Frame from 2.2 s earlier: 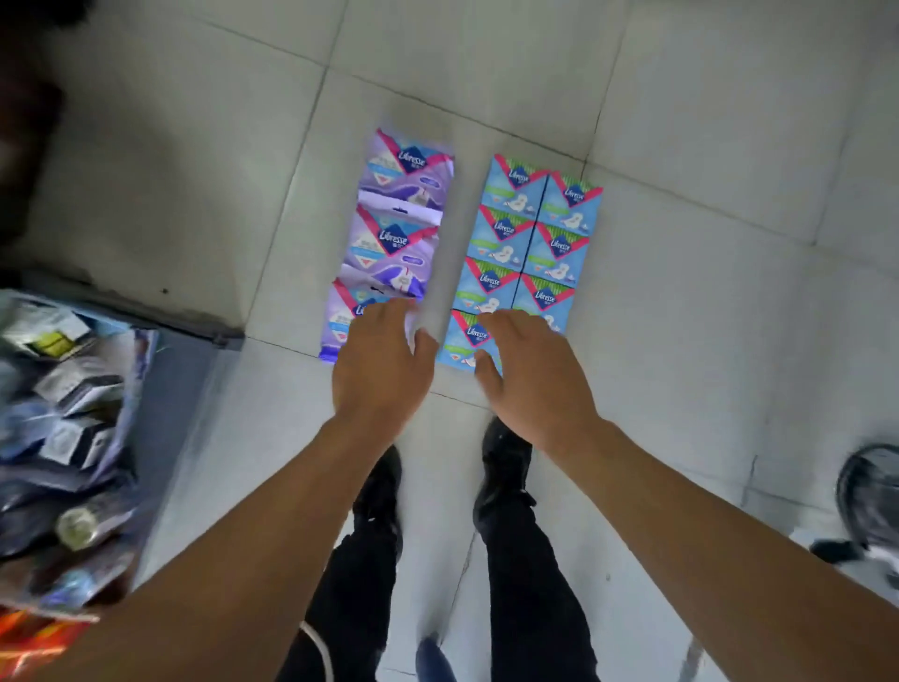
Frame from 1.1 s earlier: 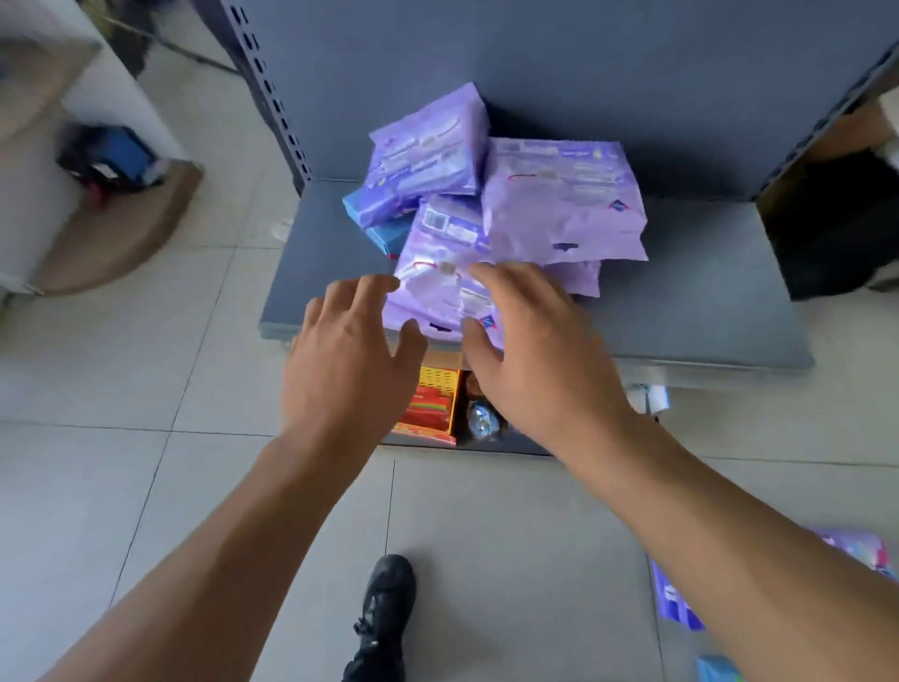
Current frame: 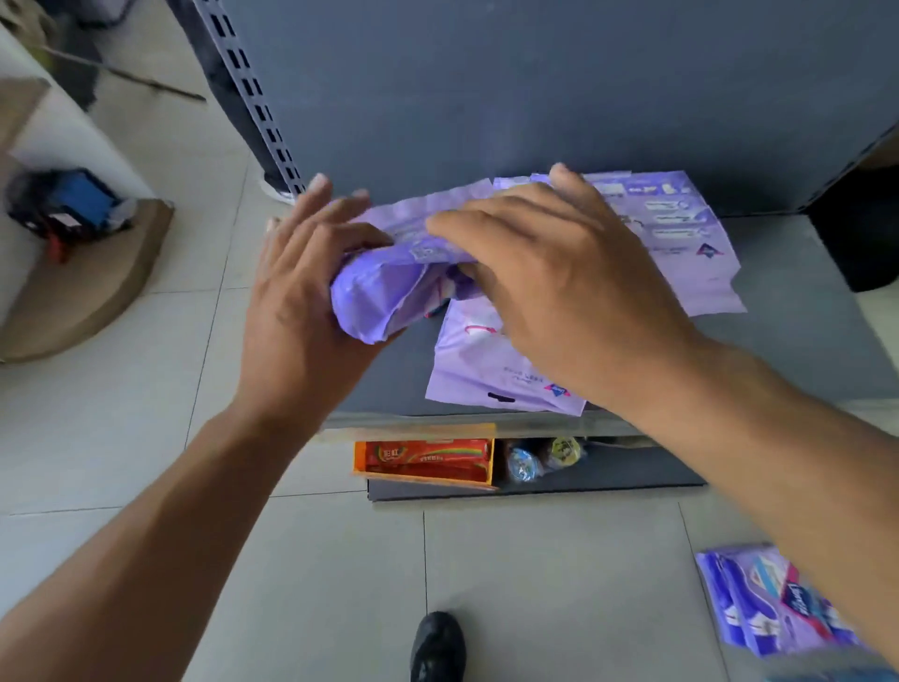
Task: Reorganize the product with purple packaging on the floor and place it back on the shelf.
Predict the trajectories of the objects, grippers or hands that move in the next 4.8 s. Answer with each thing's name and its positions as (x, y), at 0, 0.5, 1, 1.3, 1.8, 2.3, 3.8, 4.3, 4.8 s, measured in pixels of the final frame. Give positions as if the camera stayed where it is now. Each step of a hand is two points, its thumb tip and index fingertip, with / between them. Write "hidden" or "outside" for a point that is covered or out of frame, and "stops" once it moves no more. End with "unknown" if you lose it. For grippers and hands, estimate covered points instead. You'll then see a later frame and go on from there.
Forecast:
purple Libresse pack: (407, 267) outside outside outside outside outside outside stops
left hand: (421, 293)/(384, 235) outside outside outside outside outside/(882, 510) outside outside (628, 365)/(606, 314)
right hand: (487, 252)/(446, 221) outside outside outside outside outside outside outside (656, 338)/(669, 231)

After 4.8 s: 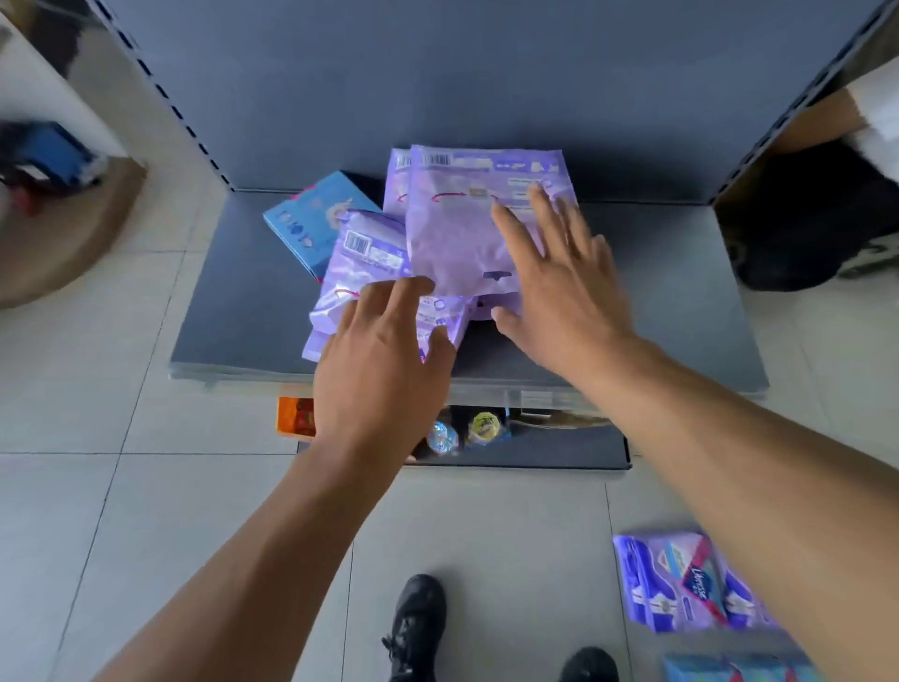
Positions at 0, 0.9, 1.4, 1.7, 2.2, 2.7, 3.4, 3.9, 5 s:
purple Libresse pack: (480, 218) (798, 416) outside (879, 514) (806, 470) (806, 488) stops
pair of purple Libresse packs: (368, 274) (368, 274) (368, 274) (368, 274) (368, 274) (368, 274) (368, 274) (368, 274) (421, 275)
left hand: (435, 326)/(425, 278) (787, 397)/(760, 375) outside (875, 495)/(855, 469) (803, 447)/(797, 438) (790, 461)/(791, 440) outside/(890, 512) outside (354, 303)/(340, 274)
right hand: (498, 308)/(506, 204) outside outside outside (814, 555)/(812, 555) (806, 550)/(801, 550) outside outside (449, 323)/(458, 305)

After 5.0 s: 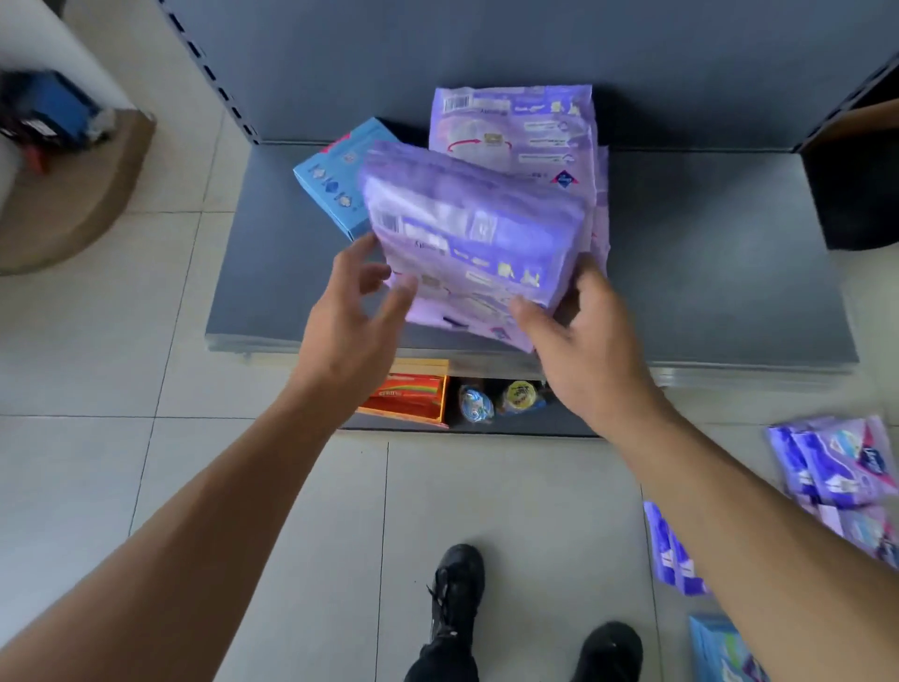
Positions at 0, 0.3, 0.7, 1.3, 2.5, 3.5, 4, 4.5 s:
pair of purple Libresse packs: (475, 239) (607, 351) (873, 446) outside (794, 469) stops
purple Libresse pack: (515, 136) (515, 136) (515, 136) (515, 136) (515, 136) (515, 136) (515, 136) (526, 173)
left hand: (410, 272)/(391, 239) (525, 311)/(520, 311) (839, 428)/(792, 383) outside/(896, 450) (822, 486)/(816, 470) (773, 381)/(758, 333) (453, 243)/(427, 183) (438, 225)/(449, 143)
right hand: (517, 296)/(529, 275) (642, 393)/(692, 348) outside outside (857, 542)/(855, 537) (840, 412)/(840, 366) (573, 211)/(600, 166) (624, 173)/(609, 122)

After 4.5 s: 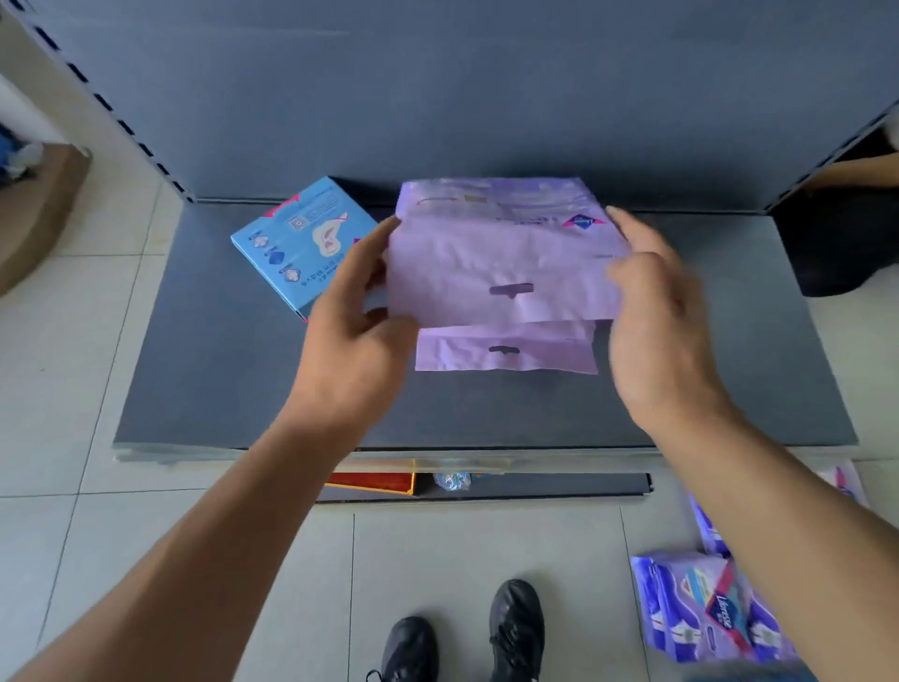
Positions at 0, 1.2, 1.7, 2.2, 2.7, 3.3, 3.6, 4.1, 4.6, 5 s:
purple Libresse pack: (503, 253) outside (788, 516) (765, 517) stops
purple Libresse pack: (506, 349) (506, 349) (506, 349) (506, 349) (506, 349) (506, 349) (506, 349) (521, 295) (764, 456) (894, 655)
left hand: (402, 323)/(412, 224) outside/(862, 564) (767, 493)/(764, 483) (755, 499)/(748, 464) outside (837, 442)/(816, 396) (501, 418)/(487, 370) (420, 372)/(406, 322) (783, 453)/(696, 406) outside
right hand: (617, 264)/(593, 201) outside (881, 670)/(851, 666) (819, 611)/(799, 609) outside outside (584, 401)/(591, 321) (613, 315)/(595, 307) outside outside

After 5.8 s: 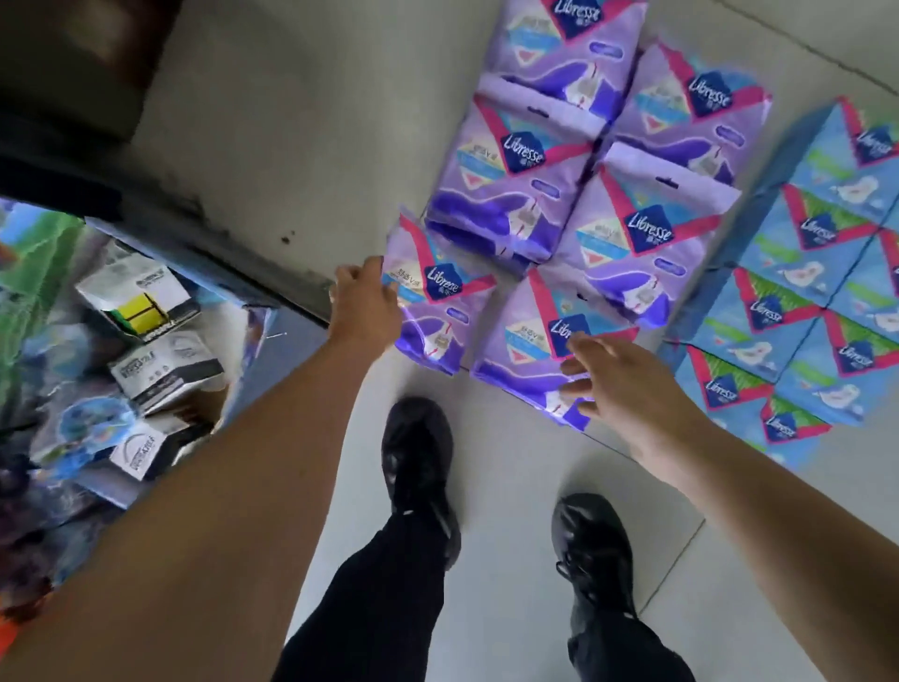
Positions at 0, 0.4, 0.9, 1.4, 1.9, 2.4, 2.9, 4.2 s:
purple Libresse pack: (435, 293) (467, 298) (461, 313) stops
left hand: (386, 285)/(377, 269) (422, 284)/(413, 269) (444, 301)/(432, 268) unknown
right hand: (569, 338)/(560, 358) (555, 320)/(543, 331) (566, 368)/(569, 345) unknown

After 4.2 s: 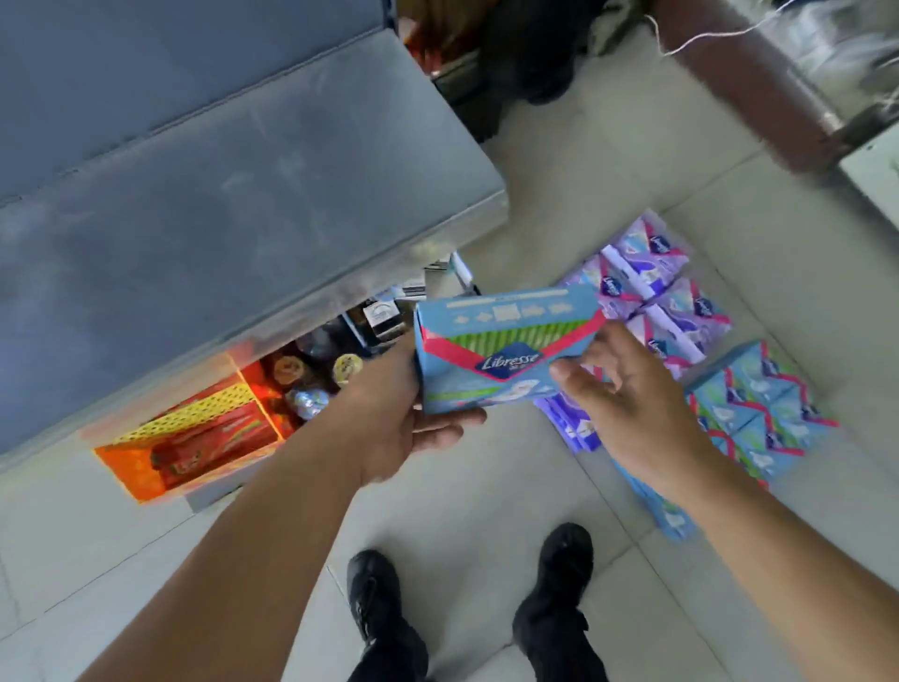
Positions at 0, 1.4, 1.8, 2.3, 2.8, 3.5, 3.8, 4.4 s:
blue Libresse pack: (506, 347) (697, 511) stops
purple Libresse pack: (573, 419) (573, 419) (573, 419) (573, 419) (573, 419) (596, 399) (594, 390) (589, 394)
left hand: (439, 334)/(477, 356) (662, 491)/(664, 492) (666, 482)/(669, 478) (616, 402)/(613, 387) (591, 455)/(583, 432) (567, 430)/(562, 416) (575, 404)/(569, 394) (586, 390)/(577, 371)
right hand: (547, 358)/(554, 348) (712, 534)/(698, 538) (714, 517)/(714, 509) (624, 421)/(628, 404) (612, 476)/(612, 463) (615, 464)/(617, 466) (620, 430)/(628, 429) (612, 417)/(632, 421)

